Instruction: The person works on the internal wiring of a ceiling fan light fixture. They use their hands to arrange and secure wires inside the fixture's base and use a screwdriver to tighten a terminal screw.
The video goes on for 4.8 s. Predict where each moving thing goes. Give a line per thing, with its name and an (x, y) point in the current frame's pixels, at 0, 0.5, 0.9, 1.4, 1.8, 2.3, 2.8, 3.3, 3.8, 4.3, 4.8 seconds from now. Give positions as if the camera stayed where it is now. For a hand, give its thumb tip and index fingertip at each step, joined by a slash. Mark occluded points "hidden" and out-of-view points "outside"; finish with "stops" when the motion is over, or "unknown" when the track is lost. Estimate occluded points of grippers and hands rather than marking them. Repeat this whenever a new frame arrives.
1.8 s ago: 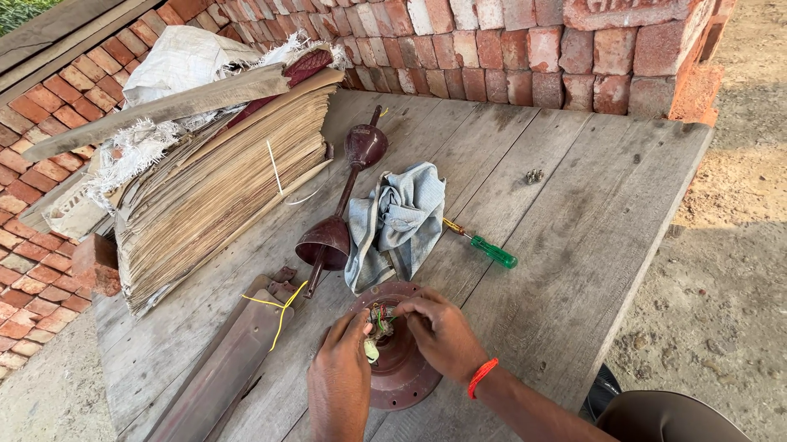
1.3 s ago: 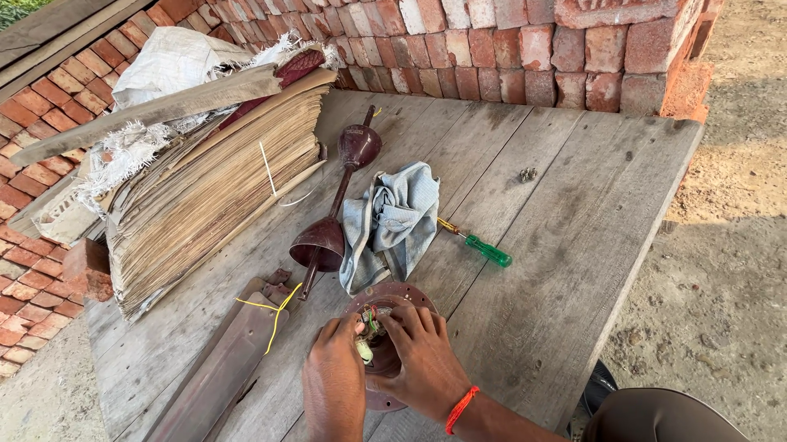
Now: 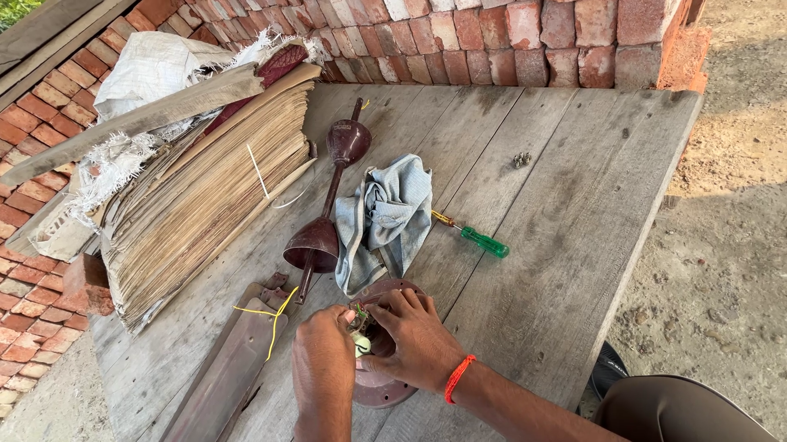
right hand: (367, 370)/(370, 307) (367, 367)/(370, 307) (367, 369)/(370, 307) (365, 371)/(370, 306) (365, 371)/(367, 300) (378, 321)/(370, 302) (372, 331)/(364, 318) (367, 332)/(362, 323) (367, 327)/(363, 320) (369, 334)/(368, 322) (369, 335)/(367, 323)

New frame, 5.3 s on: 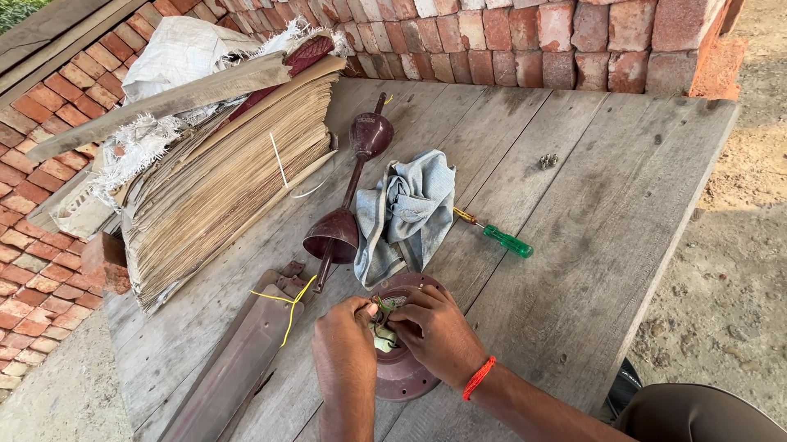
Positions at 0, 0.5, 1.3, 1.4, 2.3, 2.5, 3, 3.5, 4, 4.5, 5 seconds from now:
left hand: (373, 308)/(370, 310) (375, 311)/(372, 313) (374, 313)/(375, 319) (375, 313)/(376, 322) (376, 315)/(376, 326) (377, 314)/(375, 325) (377, 315)/(377, 325) stops

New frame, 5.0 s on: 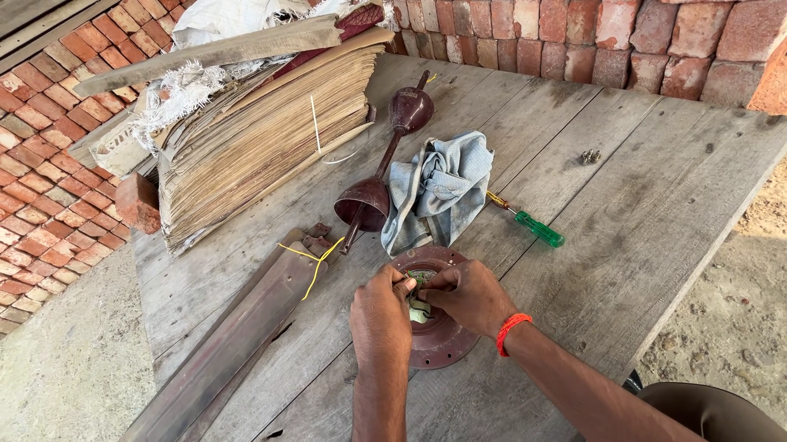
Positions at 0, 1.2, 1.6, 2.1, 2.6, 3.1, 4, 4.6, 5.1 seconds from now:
right hand: (424, 295)/(423, 291) (425, 296)/(425, 299) (424, 290)/(429, 299) (429, 284)/(435, 308) (426, 283)/(437, 302) stops

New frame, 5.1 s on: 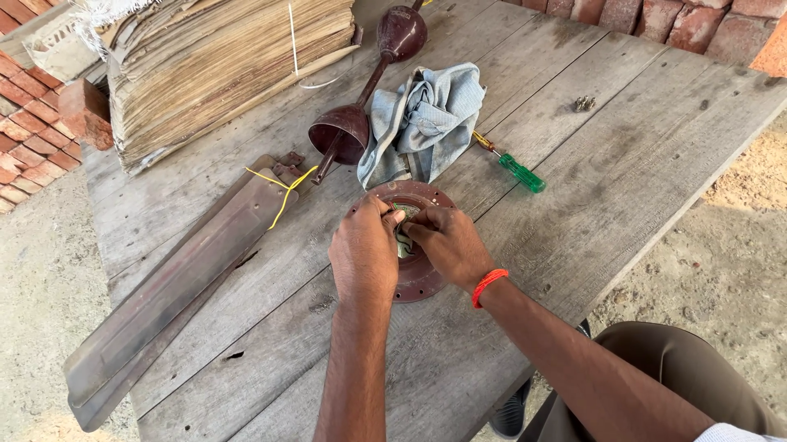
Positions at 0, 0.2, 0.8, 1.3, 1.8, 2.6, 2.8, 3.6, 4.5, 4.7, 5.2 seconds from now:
left hand: (399, 214)/(387, 223) (399, 216)/(387, 227) (396, 213)/(384, 221) (395, 212)/(385, 223) (396, 213)/(385, 220) (393, 215)/(384, 222) (393, 217)/(385, 225) (393, 217)/(386, 226) (394, 213)/(384, 221) (394, 215)/(384, 224) (388, 205)/(374, 207)
right hand: (411, 225)/(409, 234) (407, 232)/(406, 240) (408, 235)/(403, 223) (406, 232)/(404, 232) (404, 223)/(412, 250) (404, 231)/(404, 231) (408, 230)/(407, 237) (404, 232)/(402, 228) (428, 210)/(427, 213) (433, 201)/(431, 201) (505, 182)/(509, 158)

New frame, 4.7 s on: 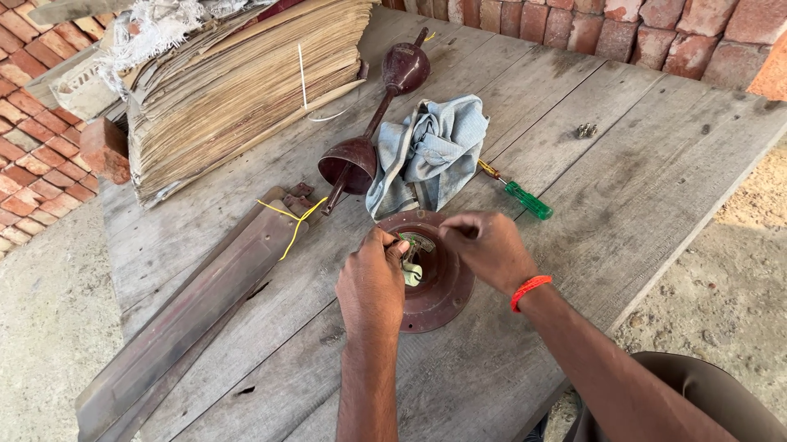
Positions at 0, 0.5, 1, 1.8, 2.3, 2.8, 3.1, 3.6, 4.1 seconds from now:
maroon fan motor housing with wiring: (414, 270) (417, 267) (416, 258) (408, 274) (405, 277) (417, 274) (423, 271) (408, 253) (395, 231)
green-handled screwdriver: (510, 187) (507, 187) (497, 178) (448, 217) (454, 256) (489, 257) (465, 234) (447, 201) (425, 199)
light blue cloth rag: (427, 153) (427, 153) (442, 143) (461, 177) stops
left hand: (406, 246)/(396, 254) (399, 237)/(386, 239) (397, 221)/(380, 224) (390, 243)/(385, 239) (441, 299)/(383, 247) (466, 318)/(387, 245) (446, 335)/(389, 241) (408, 315)/(382, 228) (396, 267)/(364, 217)
right hand: (444, 232)/(442, 231) (515, 210)/(519, 187) (502, 208)/(505, 191) (471, 249)/(483, 235) (486, 286)/(485, 266) (519, 295)/(519, 276) (483, 281)/(496, 249) (441, 266)/(456, 252) (439, 259)/(445, 248)

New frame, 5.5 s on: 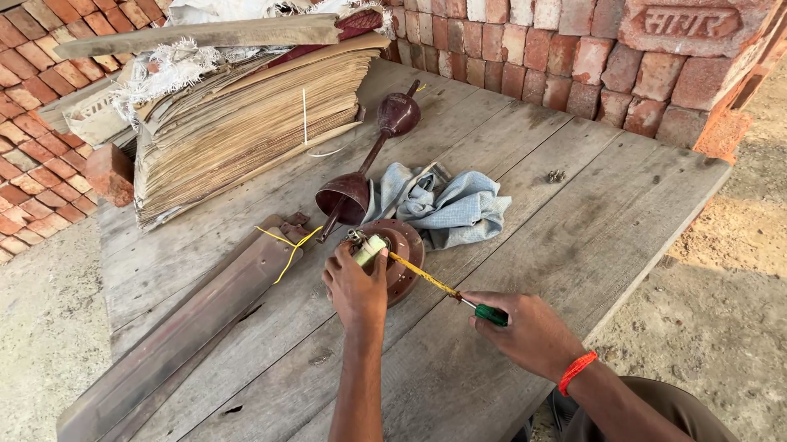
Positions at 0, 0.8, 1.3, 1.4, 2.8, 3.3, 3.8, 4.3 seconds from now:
green-handled screwdriver: (440, 286) (447, 278) (453, 283) (454, 283) (441, 260) (415, 263) (423, 267) (419, 278)
left hand: (386, 254)/(342, 249) (376, 255)/(347, 238) (377, 254)/(347, 235) (377, 255)/(346, 235) (387, 248)/(359, 229) (380, 247)/(355, 227) (377, 242)/(356, 224) (373, 244)/(359, 224)
right hand: (474, 326)/(465, 300) (476, 317)/(468, 293) (483, 324)/(474, 298) (484, 324)/(476, 298) (488, 278)/(459, 256) (468, 275)/(447, 256) (482, 286)/(461, 257) (471, 302)/(455, 271)

